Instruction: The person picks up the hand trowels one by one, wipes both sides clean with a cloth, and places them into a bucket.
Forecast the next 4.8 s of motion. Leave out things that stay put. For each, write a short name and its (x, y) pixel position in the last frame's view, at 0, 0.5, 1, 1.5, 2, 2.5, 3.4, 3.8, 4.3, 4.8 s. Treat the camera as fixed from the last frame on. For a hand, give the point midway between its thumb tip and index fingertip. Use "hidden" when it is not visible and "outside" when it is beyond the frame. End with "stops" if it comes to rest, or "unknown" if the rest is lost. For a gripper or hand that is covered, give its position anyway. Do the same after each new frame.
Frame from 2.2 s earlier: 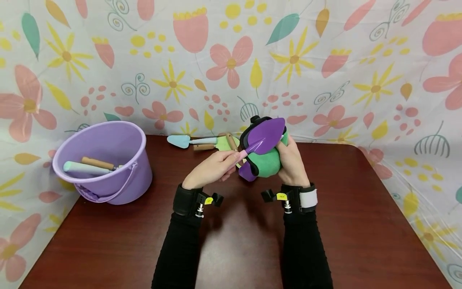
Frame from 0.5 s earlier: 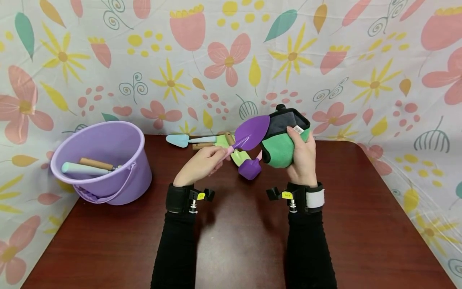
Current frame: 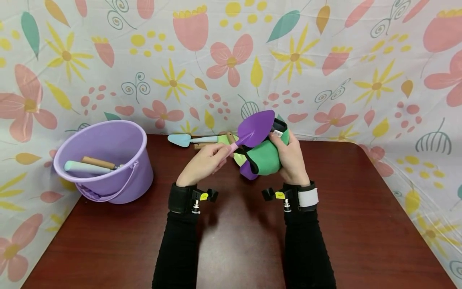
pointed purple trowel with pink handle: (242, 140) (245, 148) (242, 149) (242, 146) (242, 142) (246, 145) (247, 151) (244, 153) (245, 155) (224, 143)
green and black cloth: (268, 149) (269, 151) (280, 145) (286, 144) (278, 150) (273, 160) (288, 151) (292, 149) (297, 149) (298, 149)
left hand: (237, 155) (237, 161) (238, 161) (238, 158) (237, 154) (237, 159) (240, 162) (237, 164) (239, 164) (218, 152)
right hand: (279, 128) (281, 128) (293, 128) (301, 125) (288, 130) (279, 137) (303, 130) (310, 128) (315, 129) (315, 125)

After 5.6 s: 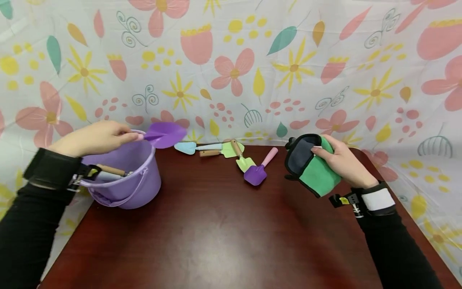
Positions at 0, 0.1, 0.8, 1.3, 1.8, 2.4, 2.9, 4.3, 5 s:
pointed purple trowel with pink handle: hidden (137, 137) (109, 153) (122, 173) (116, 174) (106, 179) stops
green and black cloth: hidden (312, 166) (311, 182) (310, 192) (302, 200) (302, 201) (304, 201) (301, 201) (292, 201)

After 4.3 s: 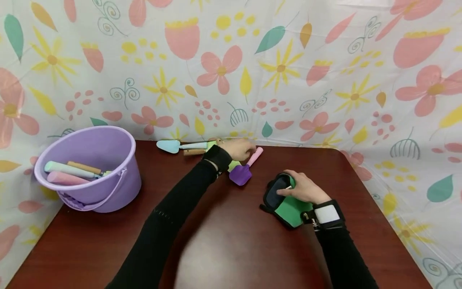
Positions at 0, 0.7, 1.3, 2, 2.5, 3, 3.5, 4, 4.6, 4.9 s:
square purple trowel with pink handle: (247, 167) (244, 166) (244, 153) (226, 148) (206, 150) (202, 155) (209, 155) (211, 157) (211, 161) (211, 162)
green and black cloth: (286, 201) (277, 200) (288, 197) (282, 170) (269, 165) (264, 164) (246, 156) (232, 154) (232, 157) (233, 158)
left hand: (260, 152) (256, 157) (241, 148) (223, 153) (207, 158) (202, 166) (207, 166) (216, 164) stops
right hand: (288, 182) (280, 185) (291, 181) (293, 155) (280, 148) (274, 148) (259, 143) (243, 144) (240, 147) (244, 146)

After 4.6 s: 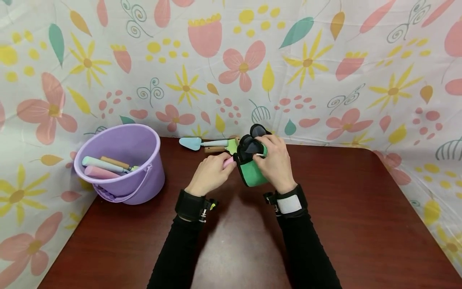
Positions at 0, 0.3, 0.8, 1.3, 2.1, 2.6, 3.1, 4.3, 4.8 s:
green and black cloth: (253, 157) (253, 157) (261, 157) (263, 157) (267, 160) (256, 160) (252, 160) (268, 157) (271, 156)
right hand: (262, 147) (265, 145) (274, 143) (277, 142) (281, 145) (270, 147) (262, 149) (281, 143) (286, 142)

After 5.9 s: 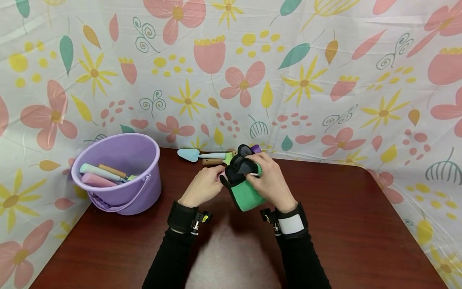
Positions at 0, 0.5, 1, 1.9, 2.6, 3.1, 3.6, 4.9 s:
square purple trowel with pink handle: (235, 167) (233, 172) (238, 170) (235, 167) (243, 165) (242, 167) (241, 168) (254, 175)
green and black cloth: (243, 179) (255, 173) (269, 169) (279, 167) (262, 172) (271, 165) (286, 161) (269, 170)
left hand: (231, 179) (237, 179) (238, 179) (238, 176) (244, 177) (242, 180) (241, 178) (255, 183)
right hand: (253, 166) (267, 160) (283, 154) (293, 153) (274, 156) (283, 147) (296, 144) (282, 152)

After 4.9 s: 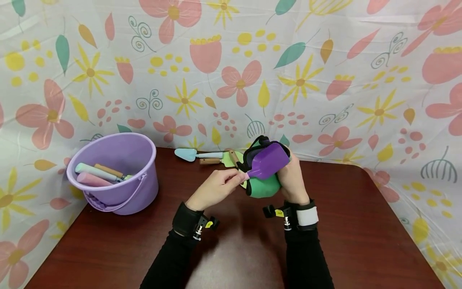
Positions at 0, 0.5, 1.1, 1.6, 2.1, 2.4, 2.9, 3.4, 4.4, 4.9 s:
square purple trowel with pink handle: (250, 173) (250, 176) (245, 173) (239, 166) (241, 164) (243, 165) (242, 167) (243, 169) (214, 158) (170, 153)
green and black cloth: (265, 169) (277, 163) (292, 159) (287, 163) (270, 175) (268, 175) (274, 169) (284, 166) (289, 167) (295, 182)
left hand: (251, 181) (248, 185) (244, 183) (240, 176) (243, 173) (244, 174) (242, 178) (241, 180) (216, 168) (167, 160)
right hand: (278, 151) (286, 147) (302, 144) (295, 146) (274, 154) (273, 155) (280, 151) (291, 148) (299, 149) (302, 164)

